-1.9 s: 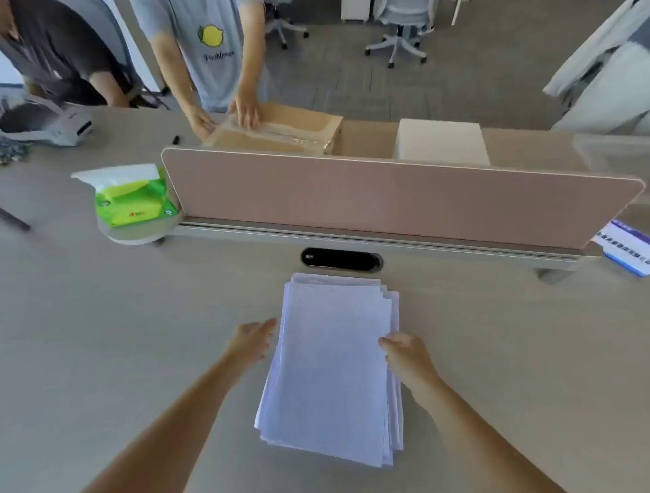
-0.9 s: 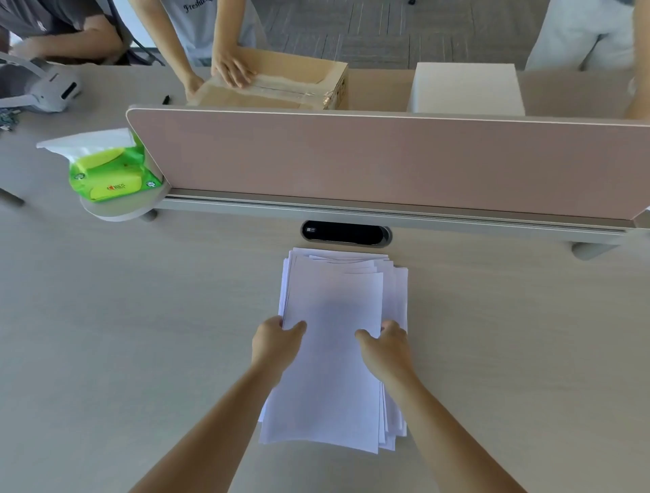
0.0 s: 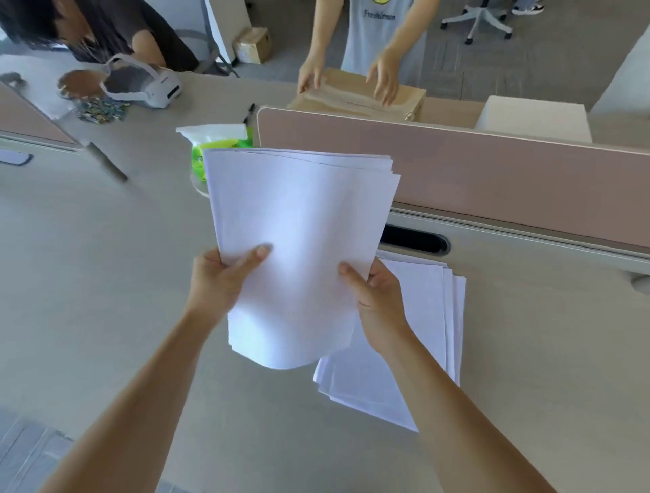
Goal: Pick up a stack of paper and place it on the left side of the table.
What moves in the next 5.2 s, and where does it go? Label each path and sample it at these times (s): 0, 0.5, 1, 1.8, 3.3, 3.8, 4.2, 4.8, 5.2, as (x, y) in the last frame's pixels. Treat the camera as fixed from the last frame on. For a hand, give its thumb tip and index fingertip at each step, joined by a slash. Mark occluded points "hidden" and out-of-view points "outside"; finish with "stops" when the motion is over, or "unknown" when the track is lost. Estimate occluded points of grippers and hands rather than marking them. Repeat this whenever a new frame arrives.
stack of white paper: (297, 254) (186, 296) (187, 306) (151, 306) outside outside outside outside outside
left hand: (270, 247)/(268, 254) (170, 295)/(164, 289) (166, 303)/(163, 291) (127, 293)/(115, 309) outside outside outside outside outside
right hand: (338, 268)/(339, 259) (219, 312)/(209, 307) (214, 309)/(219, 297) (185, 295)/(176, 289) outside outside outside outside/(8, 180) outside

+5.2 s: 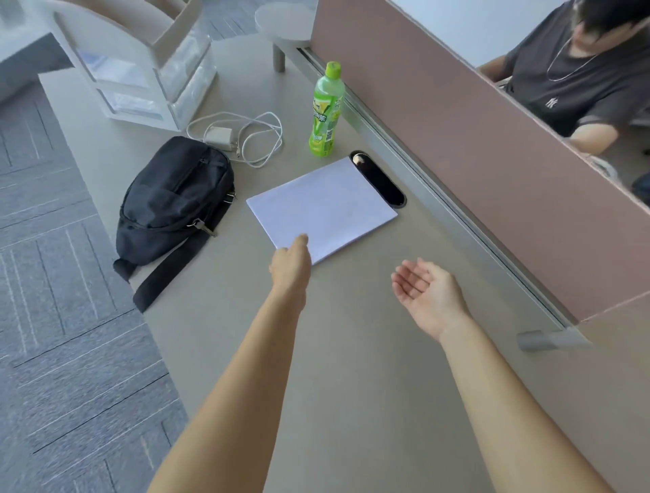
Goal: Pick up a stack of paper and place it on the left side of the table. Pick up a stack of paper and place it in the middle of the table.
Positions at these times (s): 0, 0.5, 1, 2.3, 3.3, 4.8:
left hand: (303, 237)/(304, 255) outside unknown
right hand: (416, 262)/(402, 266) outside unknown

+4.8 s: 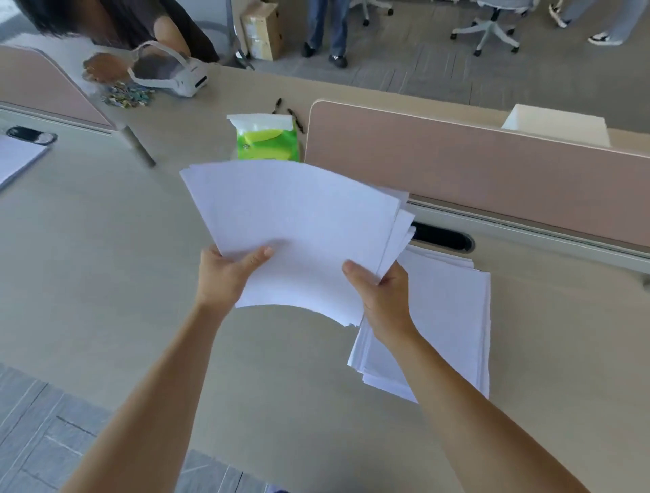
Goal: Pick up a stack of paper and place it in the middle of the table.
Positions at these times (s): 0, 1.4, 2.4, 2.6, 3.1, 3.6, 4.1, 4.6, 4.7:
stack of white paper: (300, 239) (244, 349) (191, 308) (168, 294) (90, 246) (102, 215) (121, 218) (131, 224) (133, 224)
left hand: (276, 251)/(270, 242) (209, 342)/(224, 318) (134, 263)/(132, 262) (99, 246)/(106, 242) (7, 221)/(36, 238) (33, 231)/(32, 243) (58, 225)/(43, 233) (79, 220)/(74, 236) (79, 214)/(72, 234)
right hand: (343, 267)/(346, 256) (270, 355)/(271, 342) (232, 259)/(230, 265) (196, 238)/(197, 259) (97, 196)/(93, 203) (105, 174)/(115, 180) (139, 192)/(145, 202) (159, 189)/(160, 204) (161, 188)/(167, 202)

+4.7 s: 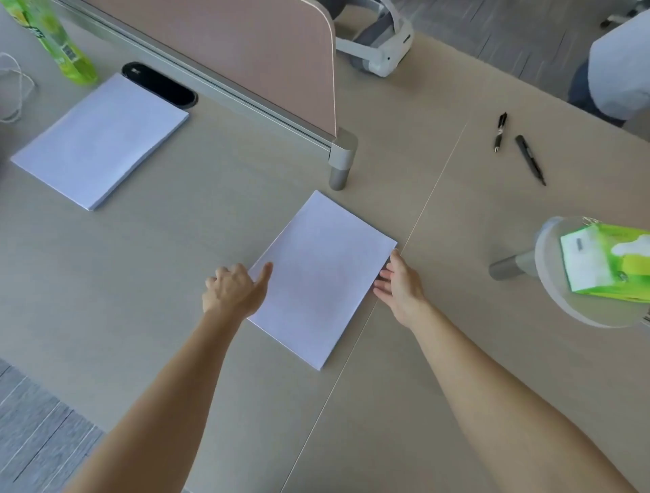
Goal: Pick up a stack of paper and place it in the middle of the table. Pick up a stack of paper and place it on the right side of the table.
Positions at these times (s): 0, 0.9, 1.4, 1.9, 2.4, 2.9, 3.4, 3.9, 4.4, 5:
left hand: (266, 263)/(239, 277) (309, 212)/(294, 230) (266, 255)/(251, 275) (283, 284)/(272, 286) (539, 458)/(529, 491) outside outside outside outside outside
right hand: (390, 252)/(380, 265) (381, 245)/(373, 250) (364, 299)/(357, 310) (380, 319)/(374, 332) outside outside outside outside outside outside

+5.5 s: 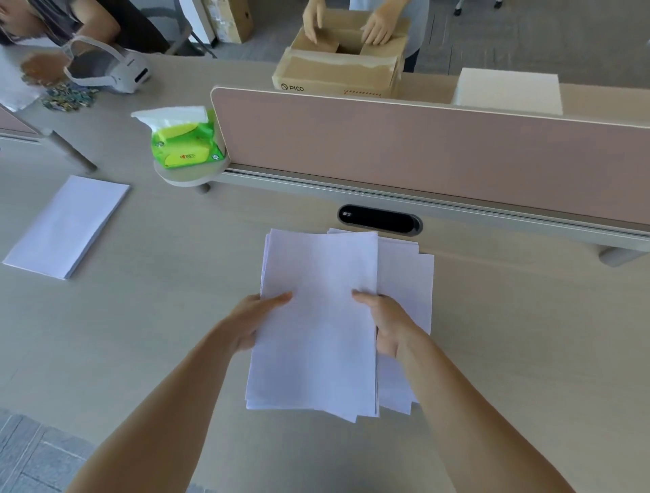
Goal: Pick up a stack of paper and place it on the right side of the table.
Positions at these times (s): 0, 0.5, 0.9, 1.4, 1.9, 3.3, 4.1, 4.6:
stack of white paper: (315, 320) (233, 313) (171, 251) (184, 283) (182, 287) (168, 306) (155, 293) (98, 286)
left hand: (294, 297)/(294, 305) (180, 286)/(221, 301) (114, 258)/(132, 247) (125, 296)/(131, 284) (121, 289)/(127, 281) (132, 311)/(135, 290) (121, 300)/(96, 313) (70, 293)/(75, 291)
right hand: (347, 294)/(345, 295) (185, 284)/(196, 276) (132, 255)/(139, 270) (176, 287)/(178, 279) (176, 289)/(181, 275) (175, 301)/(185, 300) (169, 277)/(209, 294) (124, 277)/(118, 296)

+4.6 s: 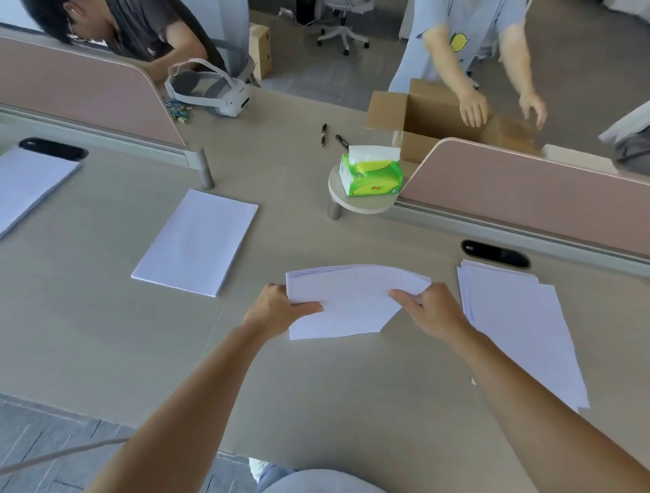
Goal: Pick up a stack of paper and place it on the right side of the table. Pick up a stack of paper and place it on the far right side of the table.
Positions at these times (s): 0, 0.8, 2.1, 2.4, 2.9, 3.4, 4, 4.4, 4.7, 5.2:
stack of white paper: (347, 301) (350, 298) (296, 269) (297, 268) (299, 269) (297, 262) stops
stack of white paper: (523, 335) (523, 335) (523, 335) (523, 335) (523, 335) (523, 335) (523, 335) (523, 335) (487, 340) (475, 335)
left hand: (320, 308)/(307, 306) (321, 312)/(312, 305) (259, 248)/(260, 247) (272, 235)/(260, 236) (280, 221)/(271, 226) (254, 269)/(250, 281) (365, 286)/(356, 283) (502, 314)/(486, 326) (509, 319)/(478, 321) (499, 316)/(486, 324)
right hand: (392, 292)/(431, 308) (395, 293)/(393, 280) (336, 251)/(336, 256) (339, 242)/(345, 252) (332, 237)/(338, 239) (325, 283)/(325, 288) (425, 296)/(431, 302) (574, 337)/(567, 342) (567, 342)/(575, 344) (553, 334)/(550, 334)

